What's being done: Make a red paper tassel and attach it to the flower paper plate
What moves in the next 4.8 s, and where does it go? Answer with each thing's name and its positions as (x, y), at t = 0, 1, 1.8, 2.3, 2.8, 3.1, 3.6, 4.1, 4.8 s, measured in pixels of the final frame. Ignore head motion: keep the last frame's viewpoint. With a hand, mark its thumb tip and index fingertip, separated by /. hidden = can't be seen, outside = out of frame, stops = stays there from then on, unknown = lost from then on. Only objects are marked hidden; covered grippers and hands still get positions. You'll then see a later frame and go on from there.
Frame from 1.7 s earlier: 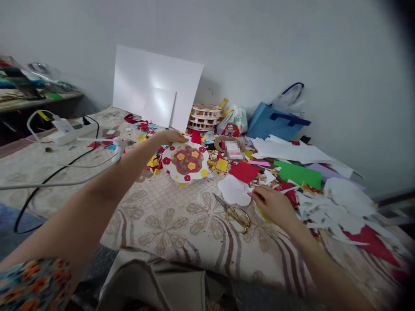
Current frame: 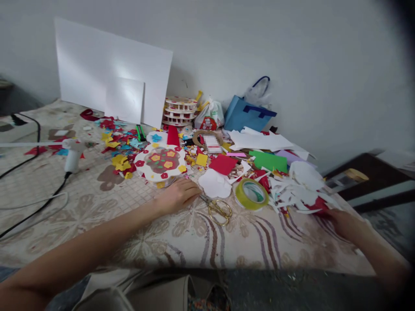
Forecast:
small red paper piece: (222, 164) (203, 171) (202, 172) (200, 174) (215, 167) (216, 167) (213, 170) (189, 203) (187, 214)
left hand: (199, 195)/(202, 194) (195, 189)/(194, 165) (194, 186)/(196, 186) (195, 183)/(188, 187) (192, 180)/(190, 181) (193, 182)/(195, 183) (188, 180)/(191, 174) (185, 211)/(179, 216) (173, 226)/(177, 225)
right hand: (327, 206)/(326, 211) (219, 179)/(212, 173) (210, 187)/(210, 187) (208, 185)/(211, 187) (221, 176)/(224, 180) (223, 175)/(226, 177) (220, 178)/(223, 181) (201, 209)/(206, 215) (199, 222)/(202, 226)

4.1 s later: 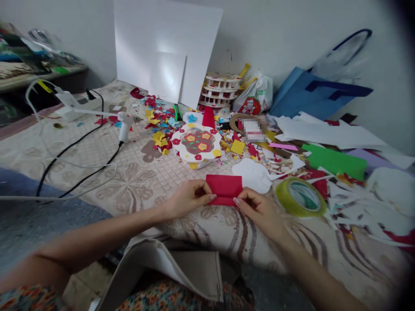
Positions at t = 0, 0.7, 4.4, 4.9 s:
small red paper piece: (224, 189) (219, 199) (293, 151) (293, 151)
left hand: (217, 197)/(210, 200) (203, 208)/(206, 208) (204, 205)/(204, 206) (217, 196)/(229, 186)
right hand: (235, 199)/(240, 206) (229, 211)/(232, 215) unknown

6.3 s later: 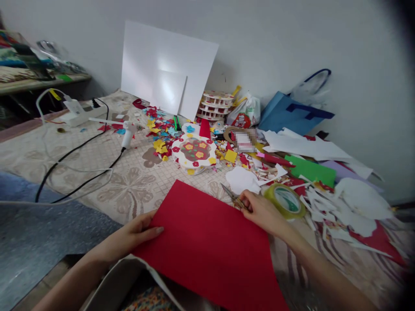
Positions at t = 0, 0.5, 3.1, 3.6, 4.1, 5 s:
large red paper sheet: (211, 246) (212, 241) hidden (224, 220) (218, 214) (209, 196)
gold-handled scissors: (237, 200) (270, 195) (297, 201) stops
flower-decorated paper plate: (194, 151) (194, 151) (200, 133) stops
left hand: (168, 230)/(176, 216) (167, 228)/(176, 213) (197, 132)/(197, 122) (167, 248)/(197, 222) (161, 210)/(181, 201) (164, 213)/(162, 216)
right hand: (246, 208)/(243, 204) (278, 203)/(277, 194) unknown

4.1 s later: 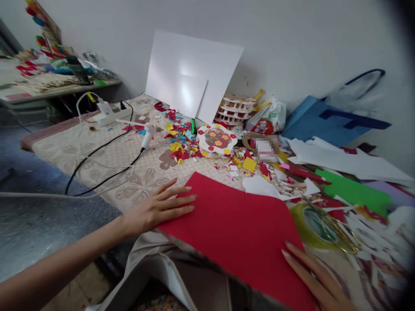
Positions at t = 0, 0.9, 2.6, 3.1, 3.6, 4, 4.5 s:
large red paper sheet: (237, 232) (225, 207) (237, 260) (243, 251) (249, 241) (235, 214) (236, 206)
left hand: (174, 217)/(196, 210) (176, 219)/(174, 223) (183, 265)/(204, 269) unknown

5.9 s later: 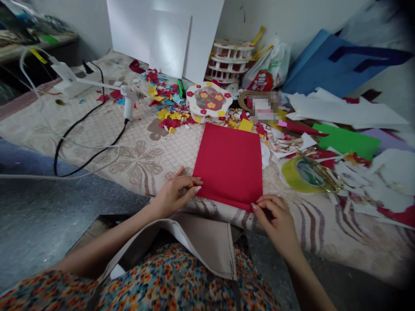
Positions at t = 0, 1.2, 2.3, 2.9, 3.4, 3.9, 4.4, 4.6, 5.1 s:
left hand: (197, 189)/(196, 194) (196, 189)/(188, 197) (194, 190)/(188, 197) (193, 190)/(203, 177) (201, 203)/(226, 202) (183, 205)/(201, 203) (186, 209)/(202, 200) (187, 212)/(201, 201) (185, 221)/(197, 199)
right hand: (256, 206)/(257, 212) (254, 204)/(259, 211) (254, 203)/(260, 211) (254, 204)/(261, 210) (254, 204)/(260, 210) (254, 203)/(260, 208) (216, 224)/(201, 208) (215, 225)/(203, 206) (251, 226)/(245, 204)

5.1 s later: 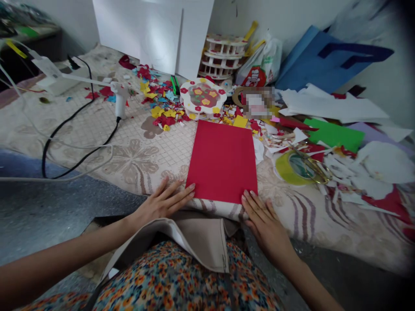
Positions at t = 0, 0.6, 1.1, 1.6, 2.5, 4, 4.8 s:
large red paper sheet: (223, 161) (222, 161) (223, 162) (222, 159) (224, 162) (227, 163) (233, 158)
left hand: (183, 218)/(194, 196) (174, 202)/(186, 190) (185, 200)/(195, 195) (188, 196)/(198, 191) (201, 199)/(209, 195) (266, 173)/(266, 153) (287, 120)/(266, 123)
right hand: (247, 219)/(242, 198) (254, 218)/(249, 198) (255, 207)/(247, 196) (257, 202)/(249, 192) (289, 185)/(285, 182) (284, 153)/(280, 154) (262, 154)/(262, 167)

